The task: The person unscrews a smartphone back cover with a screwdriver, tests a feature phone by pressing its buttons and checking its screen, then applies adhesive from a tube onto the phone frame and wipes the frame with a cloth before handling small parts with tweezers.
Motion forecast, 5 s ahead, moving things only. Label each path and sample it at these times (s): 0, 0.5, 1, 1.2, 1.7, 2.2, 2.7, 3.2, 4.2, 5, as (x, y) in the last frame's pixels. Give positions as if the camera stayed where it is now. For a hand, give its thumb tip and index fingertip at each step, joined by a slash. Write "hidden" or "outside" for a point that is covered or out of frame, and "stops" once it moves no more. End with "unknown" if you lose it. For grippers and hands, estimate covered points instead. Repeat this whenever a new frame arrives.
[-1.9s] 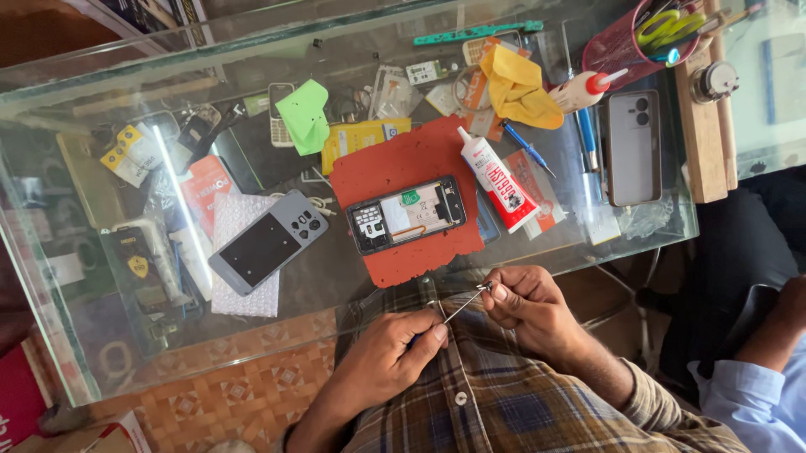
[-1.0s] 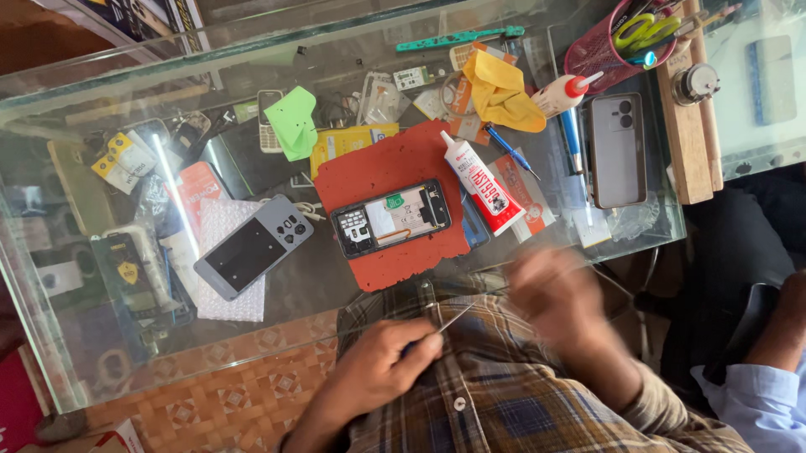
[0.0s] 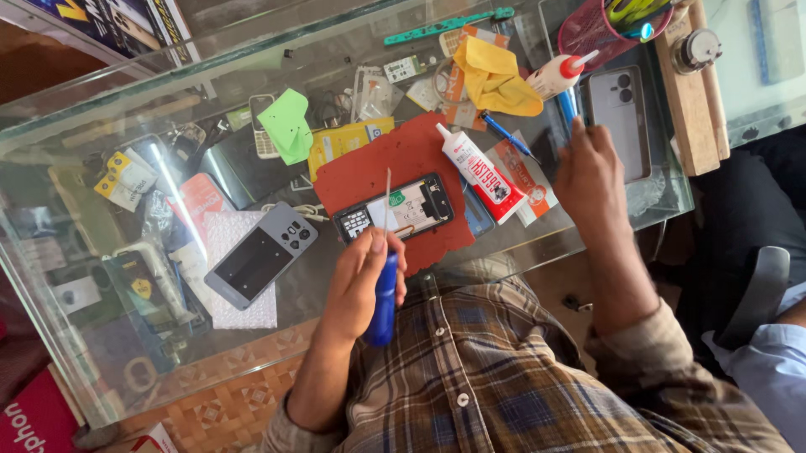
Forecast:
blue electric screwdriver tool: (383, 292) (530, 177) (562, 154) (552, 161) (542, 157) (542, 157) hidden hidden hidden hidden
red and white adhesive tube: (482, 175) (480, 173) (520, 151) (510, 153) (510, 153) (510, 153) hidden hidden hidden hidden
left hand: (382, 243)/(398, 255) (491, 219)/(452, 170) (542, 216)/(510, 159) (519, 216)/(504, 179) (370, 264)/(315, 222) (277, 310)/(235, 292) (136, 430)/(119, 417) (43, 365)/(38, 351) outside outside
right hand: (563, 152)/(571, 121) (513, 193)/(532, 150) (552, 165)/(571, 135) (543, 172)/(562, 143) (509, 185)/(512, 162) (371, 269)/(342, 219) (162, 336)/(133, 277) (224, 322)/(215, 271) outside outside

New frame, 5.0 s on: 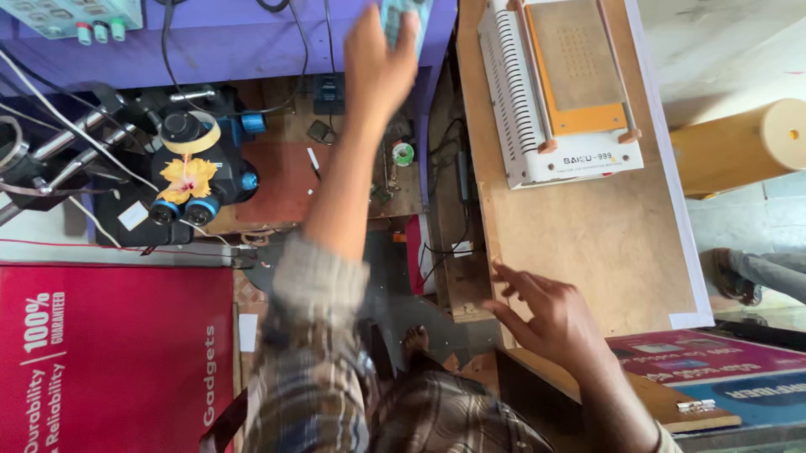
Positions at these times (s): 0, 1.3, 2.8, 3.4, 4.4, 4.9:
light blue feature phone: (403, 20) (398, 249) (403, 278) (406, 276) stops
left hand: outside (428, 280)/(406, 249) (429, 296)/(396, 274) (434, 299)/(402, 265) (437, 299)/(409, 268) (441, 300)/(413, 265)
right hand: (489, 306)/(497, 267) (433, 312)/(434, 300) (425, 328)/(421, 302) (427, 328)/(422, 301) (426, 327)/(425, 299) (429, 325)/(429, 307)

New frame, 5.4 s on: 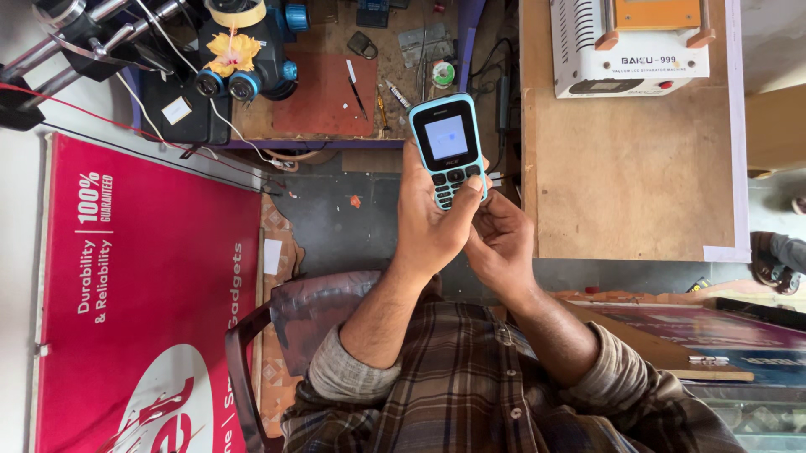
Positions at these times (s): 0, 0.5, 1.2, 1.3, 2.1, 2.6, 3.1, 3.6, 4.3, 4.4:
light blue feature phone: (450, 148) (450, 146) (456, 147) (455, 148) (453, 149) (451, 152) (448, 156) (460, 164) (466, 197) (465, 197)
left hand: (479, 179)/(455, 142) (477, 175)/(455, 138) (479, 178)/(454, 134) (480, 177)/(454, 136) (479, 178)/(456, 143) (475, 182)/(455, 149) (474, 185)/(453, 156) (436, 179)/(444, 146) (444, 207)/(448, 173) (442, 207)/(447, 173)
right hand: (458, 220)/(459, 204) (457, 217)/(457, 200) (459, 219)/(460, 205) (459, 219)/(460, 204) (458, 221)/(460, 206) (457, 225)/(458, 207) (455, 228)/(456, 210) (469, 225)/(461, 211) (487, 219)/(485, 196) (486, 221)/(485, 196)

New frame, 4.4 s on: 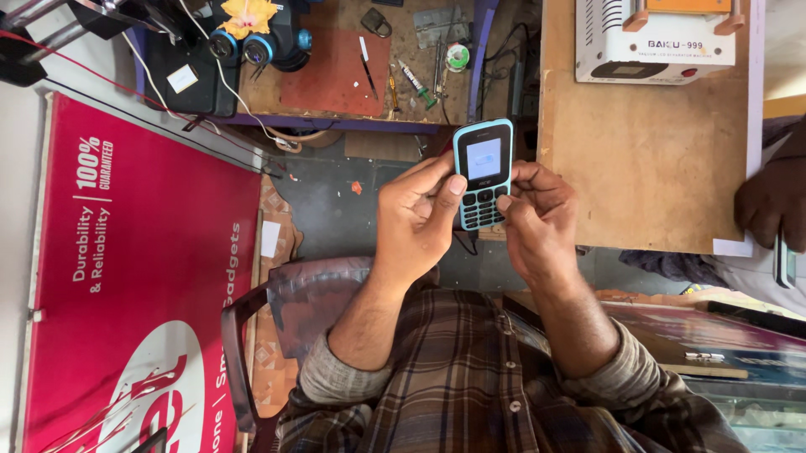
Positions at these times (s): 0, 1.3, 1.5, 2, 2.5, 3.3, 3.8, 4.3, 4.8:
light blue feature phone: (484, 172) (485, 177) (486, 178) (486, 180) (493, 178) (504, 172) (506, 173) (503, 172) (499, 182)
left hand: (462, 179)/(468, 145) (465, 183)/(470, 150) (465, 183)/(472, 152) (465, 183)/(473, 152) (473, 186)/(477, 152) (485, 233)/(483, 223) (484, 232)/(482, 220) (480, 233)/(478, 223) (475, 227)/(469, 211)
right hand: (501, 200)/(502, 174) (503, 202)/(501, 183) (505, 203)/(502, 184) (504, 204)/(501, 185) (511, 200)/(507, 181) (519, 196)/(519, 177) (520, 199)/(521, 178) (517, 202)/(519, 182) (504, 200)/(508, 173)

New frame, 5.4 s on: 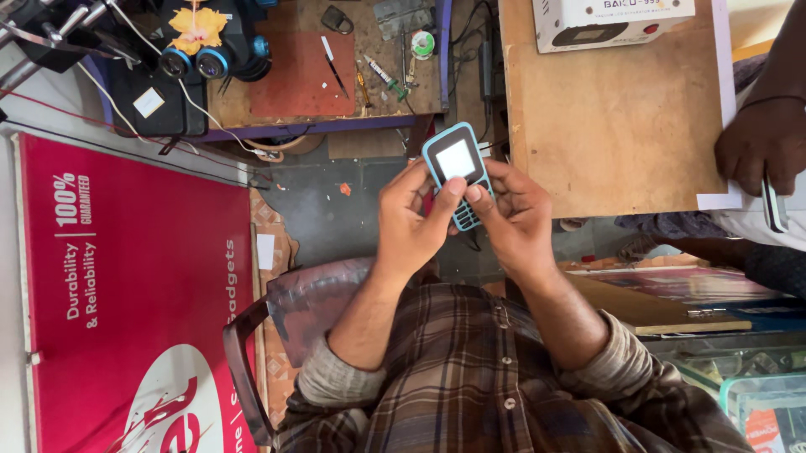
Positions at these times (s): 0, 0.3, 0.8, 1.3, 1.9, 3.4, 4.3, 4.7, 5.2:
light blue feature phone: (460, 175) (422, 150) (423, 121) (604, 318) outside outside outside outside outside
left hand: (450, 183)/(456, 164) (416, 150)/(420, 139) (424, 126)/(420, 108) (617, 320)/(631, 298) outside outside outside outside outside
right hand: (469, 189)/(468, 160) (453, 213)/(476, 189) (449, 215)/(466, 197) (629, 331)/(632, 308) outside outside outside outside outside

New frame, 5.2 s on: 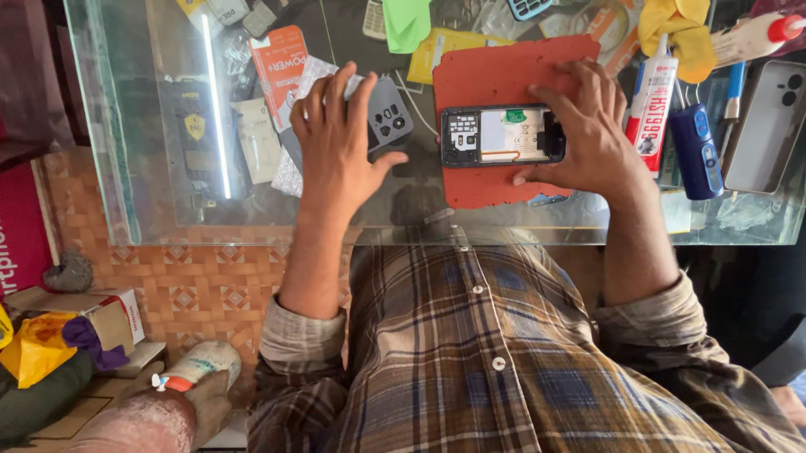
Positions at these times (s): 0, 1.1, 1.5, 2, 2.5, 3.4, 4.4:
red and white adhesive tube: (652, 111) (641, 103) (628, 177) (523, 229) (523, 220) (532, 184) (478, 262)
grey smartphone back cover: (365, 123) (320, 144) stops
opened black smartphone frame: (502, 136) (489, 166) (492, 160) (492, 160) (492, 160) (451, 195) (441, 203)
red rubber work mat: (514, 121) (502, 134) (502, 134) (502, 134) (502, 134) (457, 172) (452, 180)
white bubble wrap sheet: (306, 128) (303, 165) stops
left hand: (403, 158)/(366, 78) (454, 202)/(433, 133) (468, 219)/(449, 167) (443, 233)/(450, 214) (441, 209)/(432, 217) (430, 233)/(386, 163) (390, 246)/(400, 230)
right hand: (510, 181)/(536, 88) (611, 146)/(661, 122) (628, 216)/(662, 180) (559, 233)/(556, 211) (538, 246)/(537, 207) (547, 199)/(556, 165) (502, 271)/(496, 236)

